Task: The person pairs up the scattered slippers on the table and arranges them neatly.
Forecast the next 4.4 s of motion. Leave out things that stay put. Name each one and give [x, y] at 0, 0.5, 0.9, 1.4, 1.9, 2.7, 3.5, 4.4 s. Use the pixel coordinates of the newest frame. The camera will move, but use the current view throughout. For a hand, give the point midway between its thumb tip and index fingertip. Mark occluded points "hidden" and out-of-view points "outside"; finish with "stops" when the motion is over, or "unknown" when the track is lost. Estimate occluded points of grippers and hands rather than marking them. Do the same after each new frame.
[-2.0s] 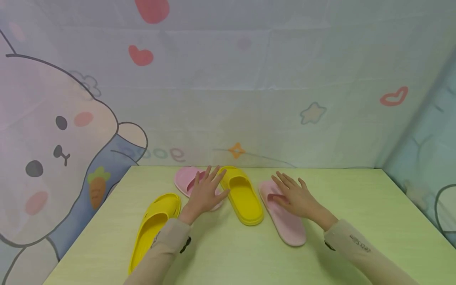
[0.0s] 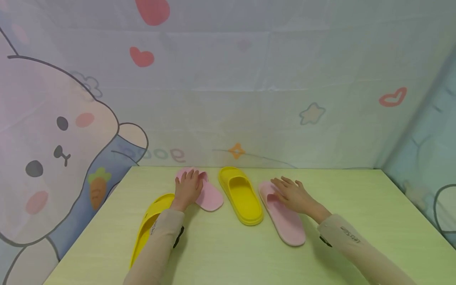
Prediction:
pink slipper: [199, 190] [200, 190] [200, 190] [201, 193] [201, 193] [204, 199] [208, 207] [210, 212]
left hand: [200, 174] [200, 178] [201, 180] [202, 179] [203, 178] [210, 185] [213, 193] [212, 191]

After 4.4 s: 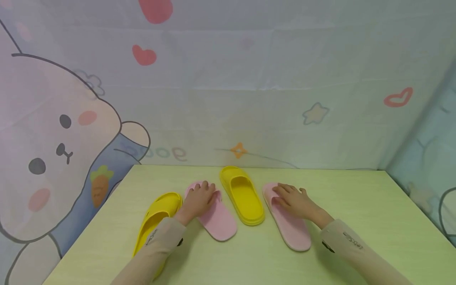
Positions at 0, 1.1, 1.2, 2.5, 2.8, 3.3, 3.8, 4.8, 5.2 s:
pink slipper: [212, 211] [212, 211] [212, 212] [217, 215] [220, 216] [223, 219] [228, 219] [252, 221] [265, 224]
pink slipper: [287, 217] [287, 217] [287, 217] [293, 222] [295, 223] [298, 224] [299, 225] [307, 225] [313, 225]
left hand: [213, 191] [211, 189] [212, 190] [213, 194] [216, 195] [221, 198] [228, 197] [253, 199] [266, 200]
right hand: [270, 191] [270, 191] [270, 191] [276, 195] [277, 196] [280, 197] [282, 197] [290, 196] [296, 197]

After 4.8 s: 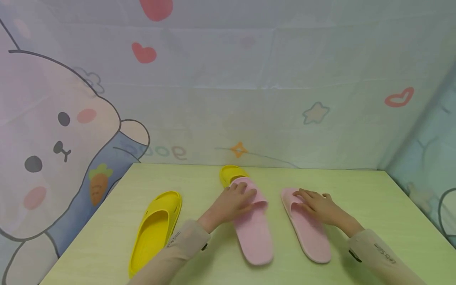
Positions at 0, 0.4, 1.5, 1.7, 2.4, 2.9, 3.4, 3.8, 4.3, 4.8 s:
pink slipper: [252, 221] [265, 223] [282, 229] stops
pink slipper: [306, 225] [313, 224] [318, 224] stops
left hand: [253, 198] [266, 199] [284, 206] [287, 206] [286, 206] [281, 210] [283, 222] [288, 243] [288, 258] [285, 254]
right hand: [290, 196] [296, 196] [301, 197] [301, 198] [302, 198] [304, 203] [307, 211] [313, 230] [313, 243] [314, 245]

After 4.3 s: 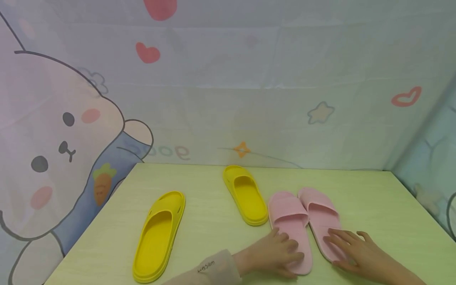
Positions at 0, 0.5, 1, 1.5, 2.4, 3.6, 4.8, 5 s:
pink slipper: [290, 231] [290, 230] [288, 225] [287, 222] stops
left hand: [292, 260] [290, 256] [285, 250] [283, 246] [283, 243] [210, 228] [170, 253] [167, 255]
right hand: [318, 245] [319, 247] [316, 246] [314, 245] [311, 239] [261, 213] [251, 213] [251, 215]

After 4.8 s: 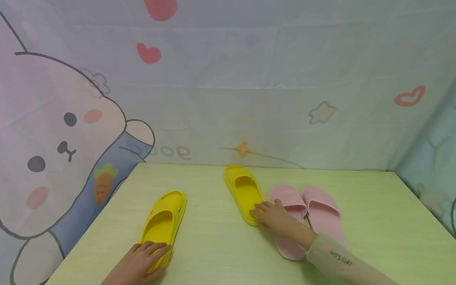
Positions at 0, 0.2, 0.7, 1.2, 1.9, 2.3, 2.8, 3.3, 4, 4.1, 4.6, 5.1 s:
yellow slipper: [161, 234] [161, 234] [160, 234] [164, 232] [177, 226] [189, 222] [200, 218] [206, 216] [212, 215] [213, 215] [217, 217] [218, 219]
yellow slipper: [247, 196] [247, 196] [246, 196] [246, 198] [246, 202] [247, 204] [248, 209] [249, 211] [250, 215] [250, 215] [252, 218] [252, 220]
left hand: [171, 252] [168, 254] [165, 259] [167, 259] [180, 252] [190, 247] [201, 241] [206, 238] [213, 237] [215, 237] [220, 238] [221, 241]
right hand: [251, 213] [251, 215] [251, 216] [250, 218] [251, 220] [250, 224] [250, 230] [248, 234] [247, 239] [248, 240] [247, 243] [249, 246]

